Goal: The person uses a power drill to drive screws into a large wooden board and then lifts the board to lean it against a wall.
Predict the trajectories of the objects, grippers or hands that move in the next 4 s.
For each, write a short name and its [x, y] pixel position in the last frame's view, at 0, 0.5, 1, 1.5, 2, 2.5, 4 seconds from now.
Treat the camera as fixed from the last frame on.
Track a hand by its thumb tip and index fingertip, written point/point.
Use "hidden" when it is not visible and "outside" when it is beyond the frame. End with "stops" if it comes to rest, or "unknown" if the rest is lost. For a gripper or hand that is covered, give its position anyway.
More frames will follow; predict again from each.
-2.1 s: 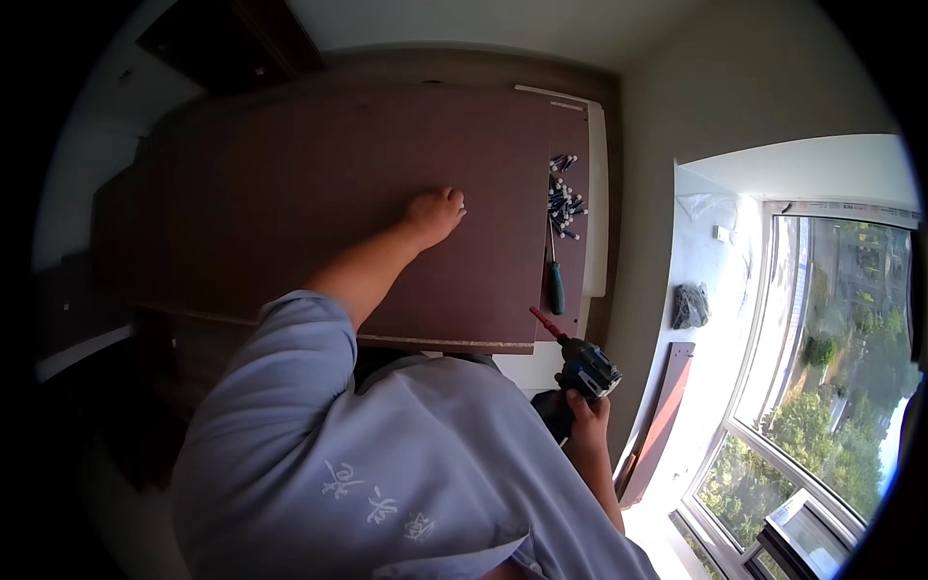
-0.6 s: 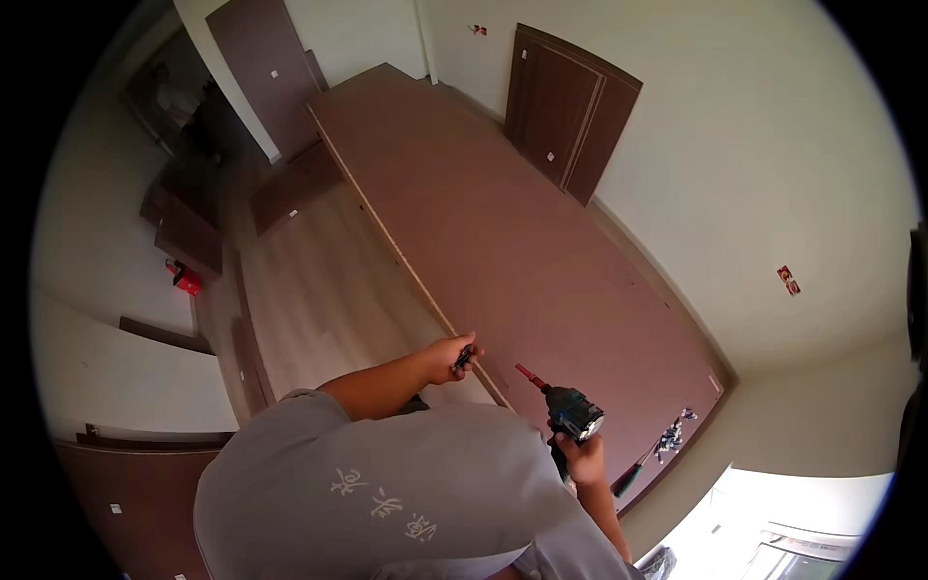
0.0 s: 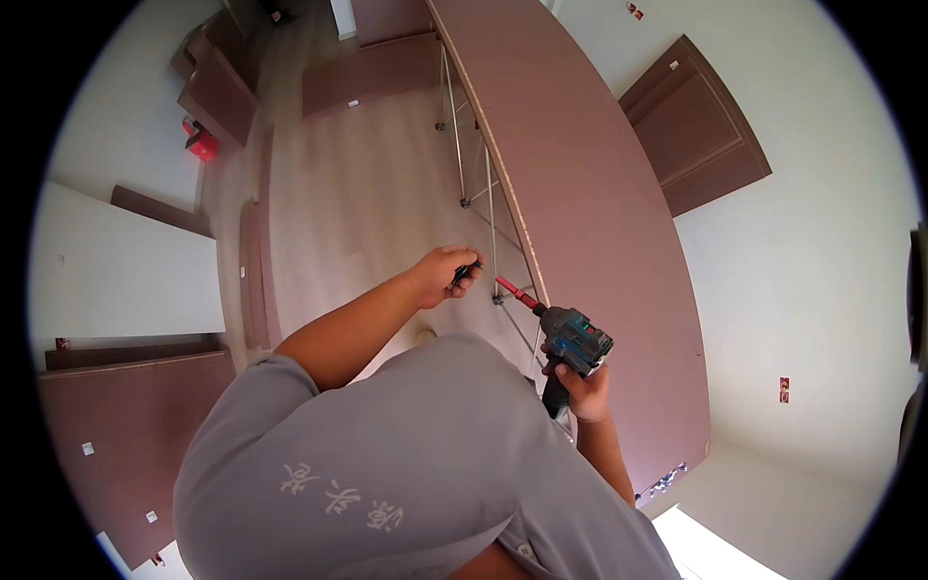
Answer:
blue and black cordless drill with red bit: [573, 341] [554, 231] [531, 122] [516, 108] [512, 102] [516, 78] [497, 64]
handful of blue and white screws: [464, 271] [475, 210] [418, 154] [396, 111] [428, 95] [464, 90] [415, 67]
left hand: [473, 258]/[480, 264] [491, 191]/[498, 203] [422, 144]/[427, 143] [398, 111]/[403, 108] [429, 98]/[436, 96] [467, 94]/[475, 94] [415, 69]/[421, 69]
right hand: [559, 365]/[563, 334] [549, 252]/[546, 235] [522, 131]/[523, 132] [509, 114]/[518, 117] [504, 107]/[517, 115] [510, 86]/[510, 87] [487, 66]/[502, 69]

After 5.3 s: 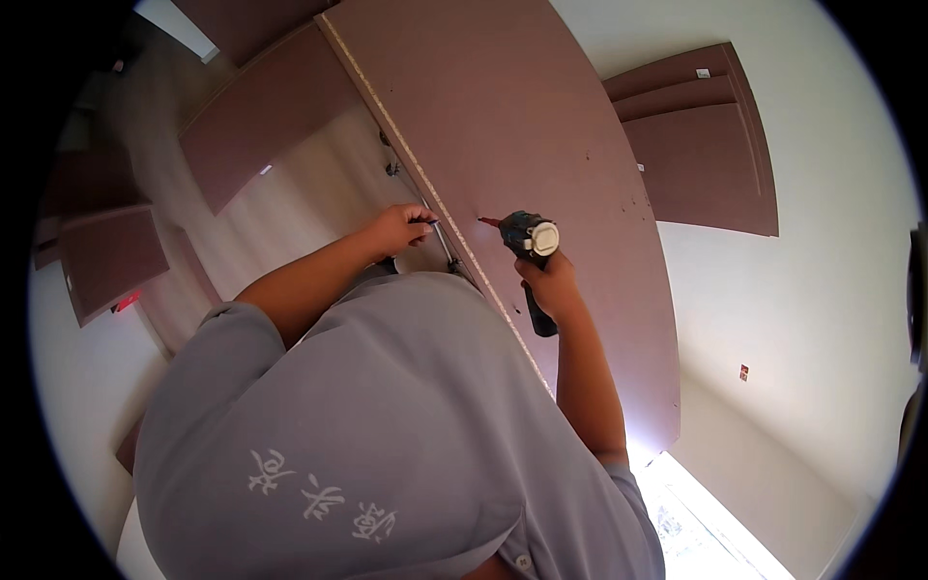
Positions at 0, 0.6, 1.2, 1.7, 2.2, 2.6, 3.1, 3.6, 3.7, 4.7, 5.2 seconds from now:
blue and black cordless drill with red bit: [529, 238] [587, 285] [623, 186] [617, 169] [621, 166] [612, 236] [600, 265] [654, 239] [655, 235] [648, 228] [602, 258]
handful of blue and white screws: [422, 220] [500, 236] [483, 200] [487, 178] [478, 178] [513, 185] [537, 215] [478, 184] [468, 183] [476, 178] [491, 200]
left hand: [430, 227]/[436, 224] [506, 243]/[513, 238] [486, 211]/[495, 197] [491, 179]/[496, 179] [482, 182]/[485, 183] [520, 190]/[523, 192] [537, 217]/[545, 215] [478, 193]/[491, 184] [468, 192]/[481, 183] [487, 178]/[482, 184] [493, 202]/[498, 206]
right hand: [517, 262]/[525, 255] [579, 310]/[573, 294] [609, 194]/[608, 201] [608, 180]/[611, 187] [611, 180]/[614, 186] [604, 253]/[596, 242] [590, 278]/[584, 273] [640, 243]/[637, 245] [644, 243]/[640, 245] [636, 236]/[637, 243] [598, 272]/[590, 262]

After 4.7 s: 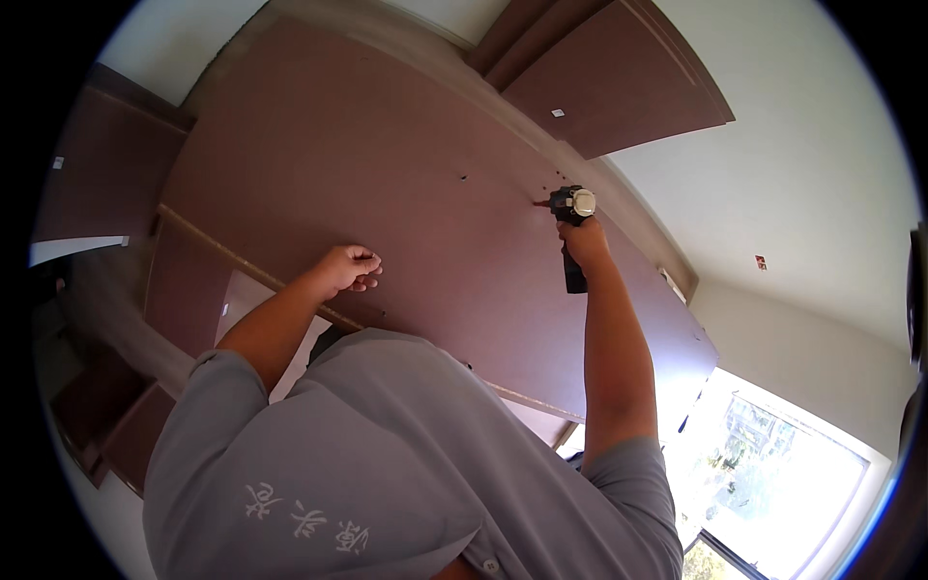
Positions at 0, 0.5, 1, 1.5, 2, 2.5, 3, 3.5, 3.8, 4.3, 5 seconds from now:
blue and black cordless drill with red bit: [571, 207] [516, 291] [504, 310] [519, 266] [582, 198] [578, 181] [565, 284] [491, 386] [494, 400] [522, 483] [572, 488]
handful of blue and white screws: [368, 262] [392, 276] [414, 276] hidden hidden hidden hidden hidden hidden hidden hidden
left hand: [377, 258]/[378, 262] [394, 278]/[403, 276] [415, 283]/[427, 276] [388, 270]/[390, 237] [335, 294]/[348, 232] [335, 294]/[352, 231] [338, 298]/[355, 233] [338, 284]/[351, 223] [405, 279]/[409, 245] [499, 360]/[507, 333] [584, 354]/[603, 331]
right hand: [560, 224]/[567, 228] [513, 315]/[507, 300] [497, 338]/[489, 320] [507, 283]/[504, 279] [569, 214]/[572, 220] [567, 195]/[570, 202] [549, 299]/[551, 289] [480, 409]/[482, 398] [490, 431]/[493, 420] [519, 504]/[523, 497] [579, 496]/[580, 492]

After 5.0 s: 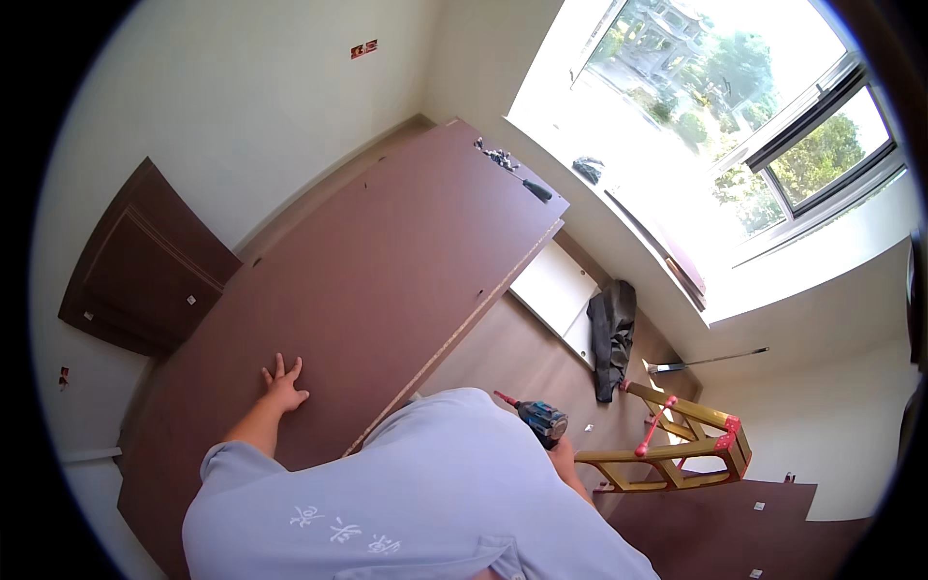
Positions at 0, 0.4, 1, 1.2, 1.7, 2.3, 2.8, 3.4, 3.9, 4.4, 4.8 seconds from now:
blue and black cordless drill with red bit: [542, 422] [520, 313] [493, 224] stops
handful of blue and white screws: hidden hidden hidden hidden [501, 172] [495, 171] [493, 169] [495, 172] [500, 173] [526, 177] [556, 205]
left hand: [309, 398]/[298, 361] [316, 356]/[298, 323] [453, 361]/[411, 347] [475, 338]/[432, 332] [469, 343]/[426, 342] [464, 335]/[429, 345] [465, 327]/[430, 340] [470, 328]/[429, 339] [465, 316]/[431, 321] [475, 199]/[469, 191] [476, 188]/[472, 186]
right hand: [531, 442]/[537, 430] [530, 345]/[533, 321] [502, 240]/[482, 234] [499, 239]/[481, 229] [514, 175]/[502, 156] [504, 178]/[489, 162] [500, 173]/[491, 160] [503, 177]/[494, 169] [502, 176]/[497, 173] [525, 181]/[521, 178] [554, 208]/[554, 204]

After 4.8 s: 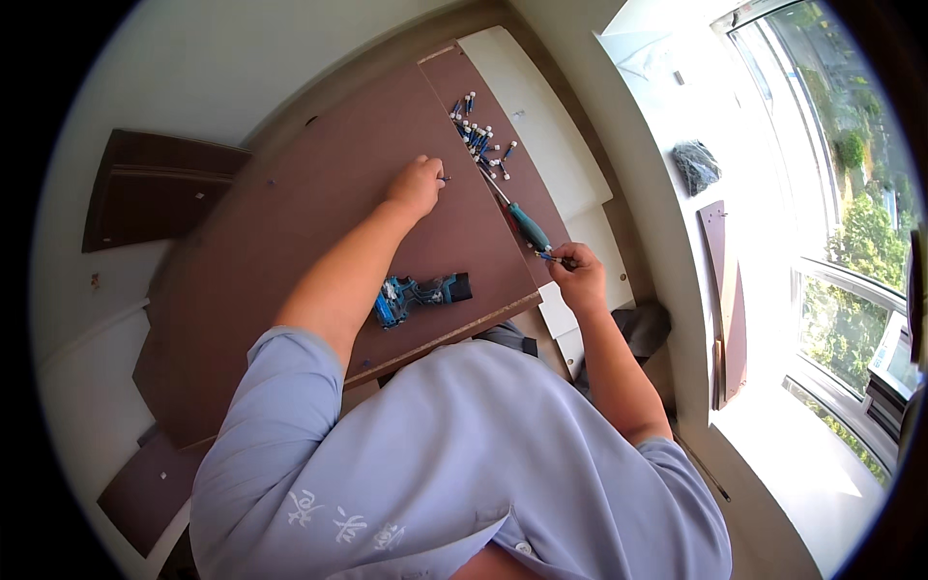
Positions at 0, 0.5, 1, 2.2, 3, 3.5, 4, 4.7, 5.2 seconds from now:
blue and black cordless drill with red bit: [402, 297] [402, 297] [402, 297] [402, 297] [402, 297] [402, 297] [402, 297] [402, 280] [373, 293]
handful of blue and white screws: [558, 260] [431, 280] [368, 330] [386, 340] [386, 357] [363, 372] [372, 353] [359, 377] [335, 477]
single blue and white screw: hidden hidden hidden hidden [488, 262] [501, 247] [555, 238] hidden hidden
left hand: [440, 184]/[436, 177] [431, 255]/[447, 267] [362, 309]/[367, 321] [385, 321]/[384, 327] [381, 341]/[392, 343] [359, 357]/[368, 357] [366, 339]/[376, 336] [347, 364]/[358, 359] [325, 475]/[322, 469]
right hand: [551, 265]/[554, 257] [458, 303]/[443, 288] [535, 245]/[545, 214] [529, 242]/[532, 232] [513, 245]/[518, 241] [525, 224]/[531, 223] [557, 213]/[564, 211] [445, 308]/[420, 267] [387, 320]/[363, 292]

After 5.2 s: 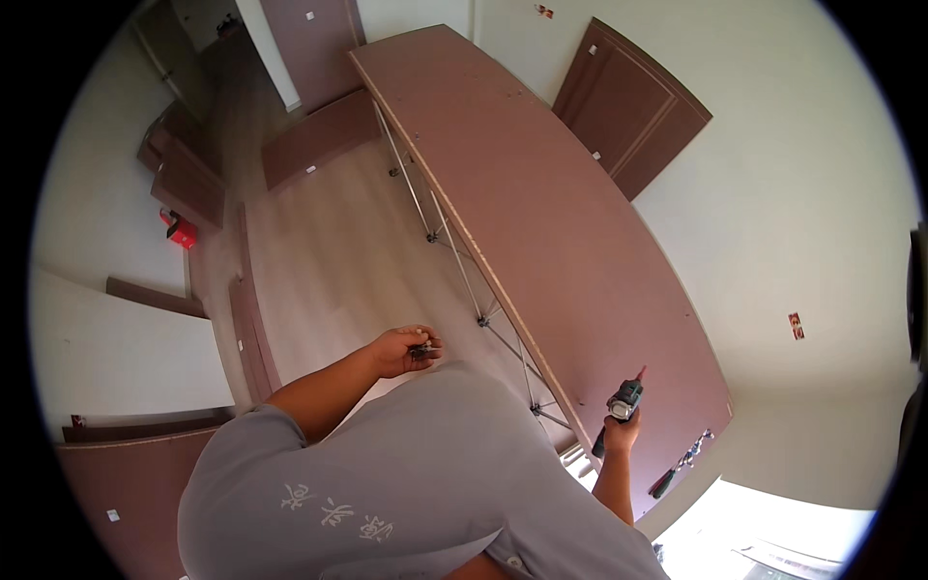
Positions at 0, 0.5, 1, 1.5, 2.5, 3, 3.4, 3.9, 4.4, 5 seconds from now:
blue and black cordless drill with red bit: [624, 405] [516, 275] [508, 195] [526, 160] [552, 96] [552, 95] [549, 91] [500, 96] [502, 105] [555, 99]
handful of blue and white screws: [422, 349] [404, 244] [435, 174] [476, 159] [436, 130] [428, 130] [434, 125] [455, 118] [461, 131] [425, 130]
left hand: [425, 337]/[432, 334] [401, 227]/[406, 227] [438, 160]/[442, 162] [485, 153]/[486, 158] [445, 125]/[448, 128] [436, 126]/[439, 128] [442, 121]/[445, 123] [463, 112]/[465, 114] [471, 126]/[474, 129] [434, 123]/[439, 129]
right hand: [610, 419]/[628, 399] [505, 307]/[504, 276] [501, 212]/[498, 194] [511, 163]/[515, 169] [541, 100]/[545, 107] [541, 100]/[546, 105] [539, 96]/[545, 101] [487, 97]/[491, 104] [492, 107]/[495, 114] [544, 99]/[547, 104]

